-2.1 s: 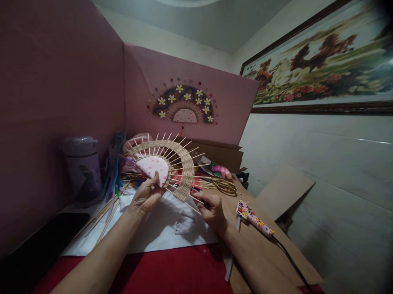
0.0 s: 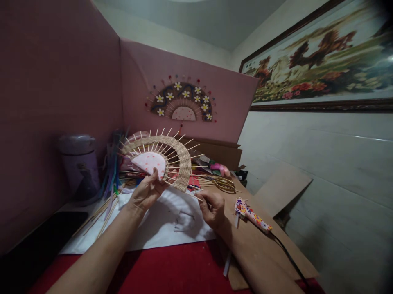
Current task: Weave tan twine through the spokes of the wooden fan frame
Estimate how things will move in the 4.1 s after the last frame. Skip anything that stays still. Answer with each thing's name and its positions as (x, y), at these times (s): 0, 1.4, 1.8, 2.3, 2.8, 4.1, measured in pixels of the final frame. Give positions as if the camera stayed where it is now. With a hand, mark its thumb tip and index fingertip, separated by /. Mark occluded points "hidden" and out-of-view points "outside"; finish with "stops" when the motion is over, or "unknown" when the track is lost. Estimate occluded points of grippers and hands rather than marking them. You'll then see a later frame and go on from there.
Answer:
tan twine: (193, 198) (189, 194) (190, 194) (188, 193) (195, 191) (200, 189)
left hand: (157, 169)/(161, 165) (160, 171)/(161, 173) stops
right hand: (199, 200)/(195, 198) (188, 207)/(184, 206) (189, 208)/(184, 206) (189, 206)/(183, 204) (196, 192)/(193, 191) (208, 185)/(207, 186)

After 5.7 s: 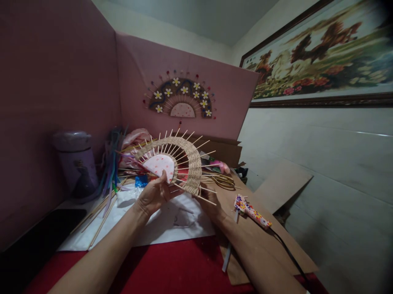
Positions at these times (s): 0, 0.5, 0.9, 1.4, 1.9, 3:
woven wooden fan frame: (168, 158) (174, 159) (175, 158) (165, 154) (162, 155) (160, 154)
tan twine: (199, 201) (196, 200) (193, 198) (189, 197) (191, 205) (188, 203)
left hand: (167, 171)/(178, 175) (174, 176)/(191, 185) (177, 177)/(189, 185) (172, 172)/(183, 177) (171, 171)/(174, 178) (172, 173)/(176, 179)

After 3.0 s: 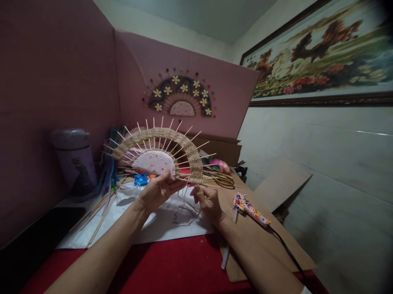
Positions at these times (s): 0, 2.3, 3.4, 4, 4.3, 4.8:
woven wooden fan frame: (160, 152) (201, 213) (190, 213) stops
tan twine: (187, 201) hidden (150, 189) (150, 189) (157, 169) (164, 175)
left hand: (171, 171)/(175, 177) (183, 182)/(181, 169) (170, 168)/(172, 167) (157, 161)/(161, 164) (160, 162)/(158, 164) (165, 170)/(165, 173)
right hand: (197, 188)/(192, 198) (206, 174)/(203, 178) (199, 182)/(200, 183) stops

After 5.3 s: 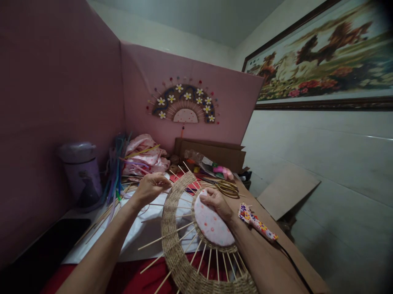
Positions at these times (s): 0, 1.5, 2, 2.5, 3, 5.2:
woven wooden fan frame: (194, 229) (196, 228) (198, 226) (198, 226) (199, 225) (204, 218)
tan twine: (167, 188) (149, 205) (155, 203) (167, 188) (171, 190) (171, 187)
left hand: (170, 186)/(172, 186) (164, 172)/(173, 185) (166, 176)/(173, 183) (171, 184)/(173, 185) (173, 185)/(174, 187) (174, 183)/(176, 186)
right hand: (201, 197)/(204, 197) (206, 194)/(209, 195) (208, 190)/(210, 192) (207, 190)/(211, 192) (209, 188)/(213, 192) (216, 184)/(216, 185)

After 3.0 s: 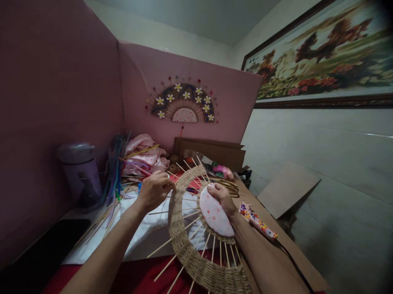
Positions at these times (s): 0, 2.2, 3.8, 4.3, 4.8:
woven wooden fan frame: (199, 225) (203, 217) (205, 213) stops
right hand: (208, 187)/(212, 191) (216, 183)/(216, 184) (220, 181)/(220, 184) (220, 181)/(221, 185) (222, 182)/(222, 182)

